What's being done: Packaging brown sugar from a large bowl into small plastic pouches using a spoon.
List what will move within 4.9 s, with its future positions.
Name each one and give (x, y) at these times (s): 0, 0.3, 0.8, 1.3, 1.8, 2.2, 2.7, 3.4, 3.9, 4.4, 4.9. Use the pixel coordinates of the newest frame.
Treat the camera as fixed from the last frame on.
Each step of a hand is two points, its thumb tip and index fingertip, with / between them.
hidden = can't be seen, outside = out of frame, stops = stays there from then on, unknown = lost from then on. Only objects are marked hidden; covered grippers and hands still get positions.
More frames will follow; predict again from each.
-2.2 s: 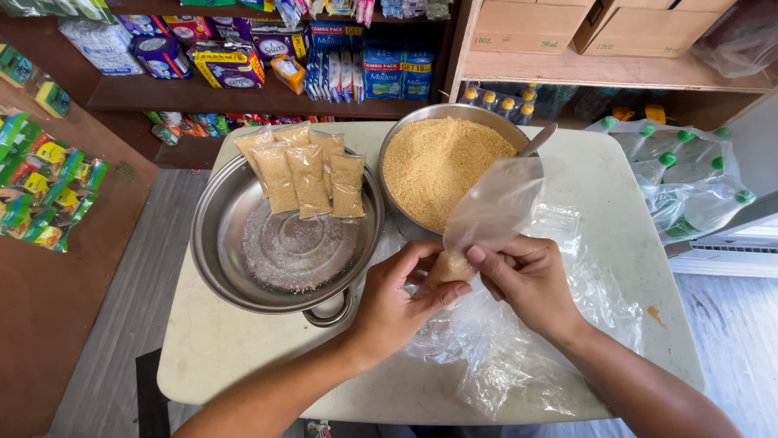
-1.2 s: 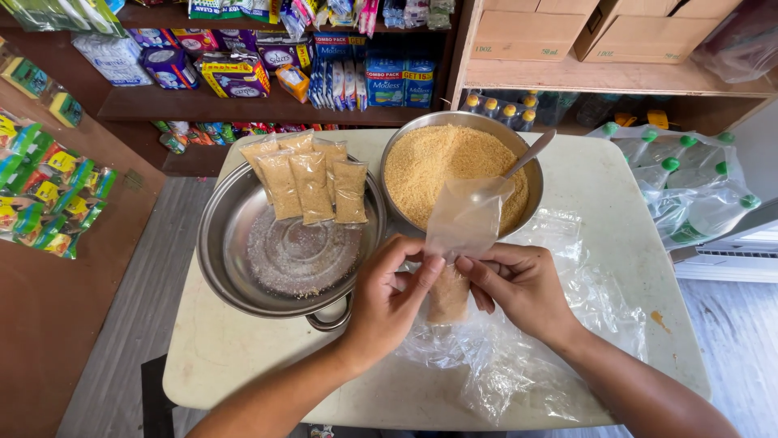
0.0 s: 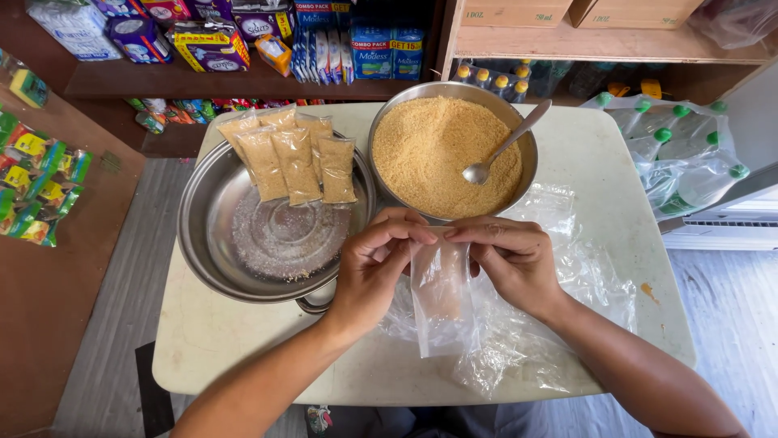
small clear pouch of brown sugar: (442, 280) (444, 277) (444, 254) (426, 238) (414, 232) (418, 224) (413, 223) (440, 232) (427, 206) (461, 146) (456, 161)
left hand: (418, 240)/(429, 244) (417, 239)/(431, 242) (445, 266)/(415, 217) (415, 244)/(383, 205) (403, 238)/(369, 204) (406, 241)/(375, 188) (403, 238)/(379, 189) (430, 265)/(424, 226) (415, 236)/(407, 185) (465, 188)/(466, 127) (467, 196)/(470, 144)
right hand: (471, 237)/(451, 236) (475, 238)/(454, 241) (484, 226)/(464, 219) (458, 251)/(463, 187) (432, 283)/(442, 205) (437, 268)/(446, 202) (433, 282)/(440, 210) (481, 233)/(486, 193) (476, 205)/(467, 175) (510, 142)/(509, 101) (491, 141)/(489, 112)

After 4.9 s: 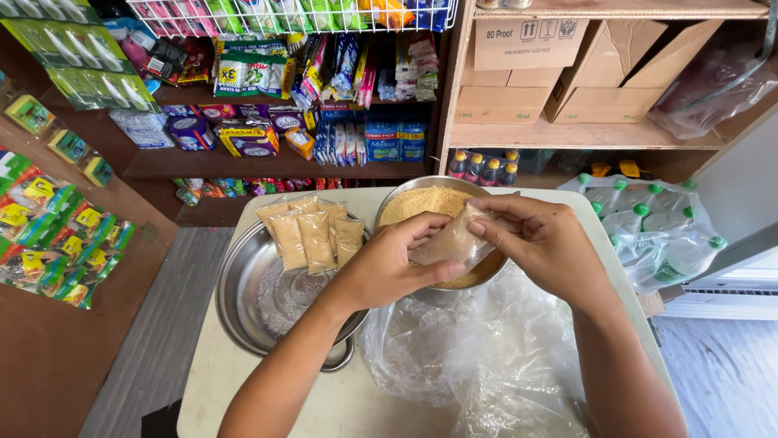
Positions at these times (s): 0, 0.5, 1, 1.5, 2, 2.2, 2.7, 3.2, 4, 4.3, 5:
small clear pouch of brown sugar: (451, 243) (447, 245) (413, 205) (419, 224) (415, 230) (409, 224) (357, 229) (245, 256) (251, 259) stops
left hand: (460, 272)/(462, 231) (453, 267)/(447, 235) (408, 206)/(421, 190) (428, 234)/(421, 198) (405, 223)/(404, 195) (404, 231)/(392, 177) (360, 234)/(354, 204) (254, 252)/(239, 236) (256, 250)/(232, 222) (338, 251)/(327, 251) (423, 370)/(424, 364)
right hand: (478, 228)/(476, 206) (473, 249)/(461, 226) (434, 260)/(418, 240) (427, 260)/(423, 219) (434, 265)/(427, 244) (431, 260)/(423, 238) (417, 272)/(408, 238) (399, 295)/(382, 249) (402, 325)/(380, 272) (453, 300)/(438, 288) (486, 307)/(487, 291)

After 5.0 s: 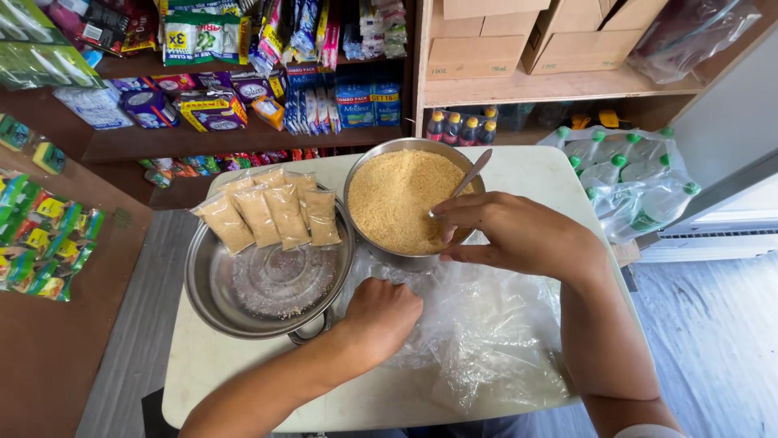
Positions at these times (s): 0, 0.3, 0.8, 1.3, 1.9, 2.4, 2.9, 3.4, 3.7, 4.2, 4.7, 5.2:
narrow clear plastic pouch: hidden (417, 279) (410, 232) (380, 251) (358, 236) (361, 238) (377, 218) (398, 199) (393, 193) (373, 201) (376, 206) (370, 202)
left hand: (395, 325)/(396, 319) (378, 291)/(391, 273) (386, 228)/(371, 164) (389, 217)/(395, 212) (384, 217)/(384, 213) (392, 228)/(383, 215) (377, 241)/(365, 226) (349, 232)/(350, 225) (337, 237)/(325, 221) (369, 226)/(353, 175) (390, 233)/(367, 178) (368, 227)/(352, 201)
right hand: (447, 255)/(449, 240) (434, 273)/(432, 249) (412, 226)/(413, 226) (411, 218)/(406, 177) (424, 201)/(425, 177) (417, 219)/(411, 204) (443, 193)/(442, 184) (473, 157)/(474, 160) (476, 150)/(474, 149) (415, 186)/(411, 200) (403, 205)/(395, 194) (409, 220)/(402, 201)

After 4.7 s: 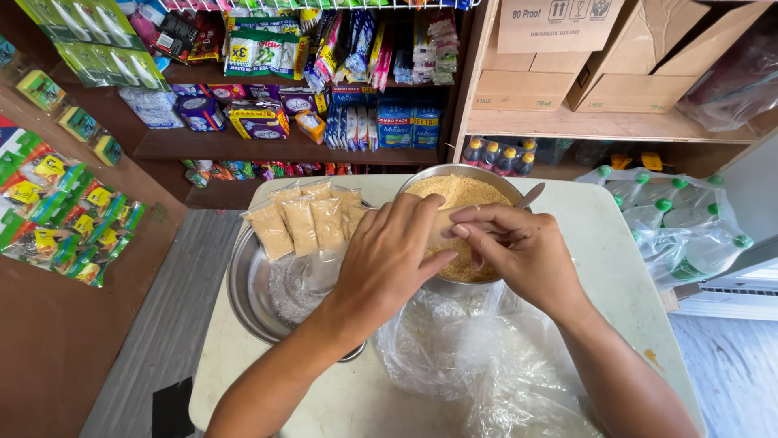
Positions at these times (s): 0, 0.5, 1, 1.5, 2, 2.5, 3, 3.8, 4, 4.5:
metal spoon: (526, 200) (526, 200) (526, 200) (510, 225) (507, 231) (501, 231) (514, 210) (487, 225) (491, 226) (490, 211)
left hand: (451, 257)/(437, 201) (429, 248)/(418, 222) (432, 243)/(418, 221) (420, 241)/(412, 214) (419, 243)/(413, 214) (425, 242)/(412, 212) (422, 244)/(412, 217) (430, 250)/(422, 220) (428, 250)/(420, 219) (436, 243)/(426, 211)
right hand: (466, 231)/(457, 219) (471, 246)/(466, 227) (478, 255)/(471, 217) (520, 217)/(519, 196) (521, 228)/(511, 221) (502, 239)/(496, 231) (530, 211)/(530, 202) (508, 228)/(494, 214) (508, 234)/(492, 215) (512, 209)/(506, 202)

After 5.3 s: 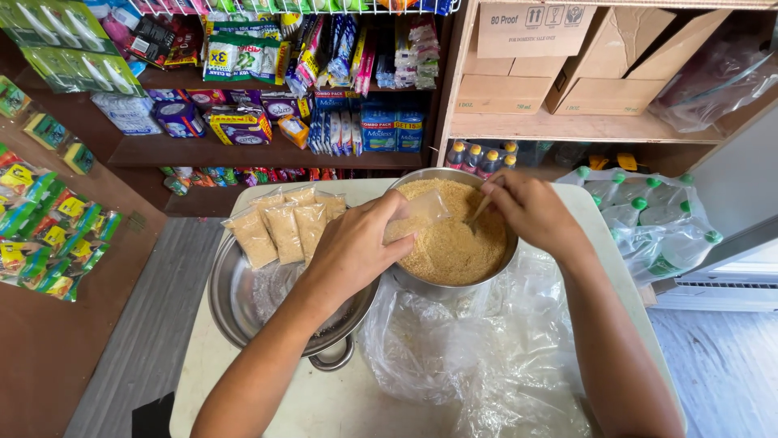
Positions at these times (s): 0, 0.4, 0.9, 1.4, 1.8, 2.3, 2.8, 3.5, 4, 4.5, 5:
metal spoon: (484, 203) (491, 195) (492, 188) (517, 173) (484, 219) (504, 190) (493, 191) (521, 172) (509, 203) (480, 227) (496, 196)
right hand: (488, 189)/(489, 192) (515, 165)/(505, 177) (529, 157)/(515, 170) (567, 152)/(550, 156) (482, 203)/(482, 211) (544, 154)/(529, 166) (531, 158)/(517, 171) (571, 147)/(555, 155) (510, 181)/(515, 186) (477, 201)/(477, 217) (535, 156)/(520, 172)

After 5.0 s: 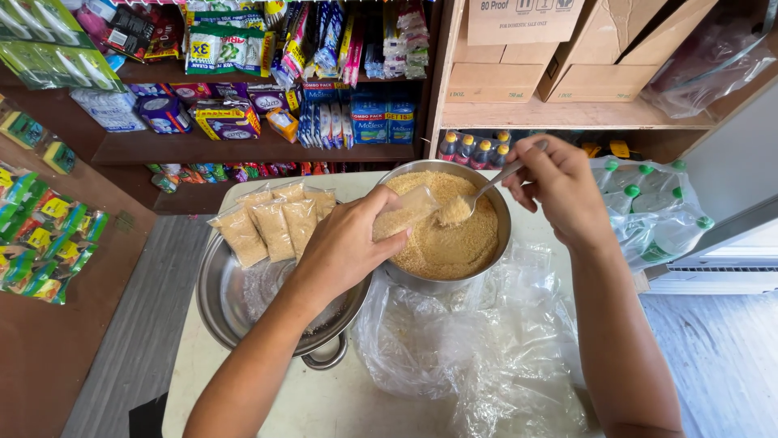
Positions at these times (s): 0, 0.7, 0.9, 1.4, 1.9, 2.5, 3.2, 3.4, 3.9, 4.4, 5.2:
metal spoon: (489, 185) (470, 184) (465, 189) (514, 166) (464, 206) (480, 185) (470, 185) (458, 197) (507, 168) (466, 208) (487, 178)
right hand: (527, 143)/(513, 160) (504, 157)/(487, 164) (490, 176)/(474, 172) (567, 136)/(548, 146) (472, 184)/(469, 199) (512, 152)/(500, 166) (501, 159)/(484, 171) (485, 188)/(469, 187) (549, 138)/(533, 150) (477, 182)/(473, 200) (530, 144)/(512, 160)

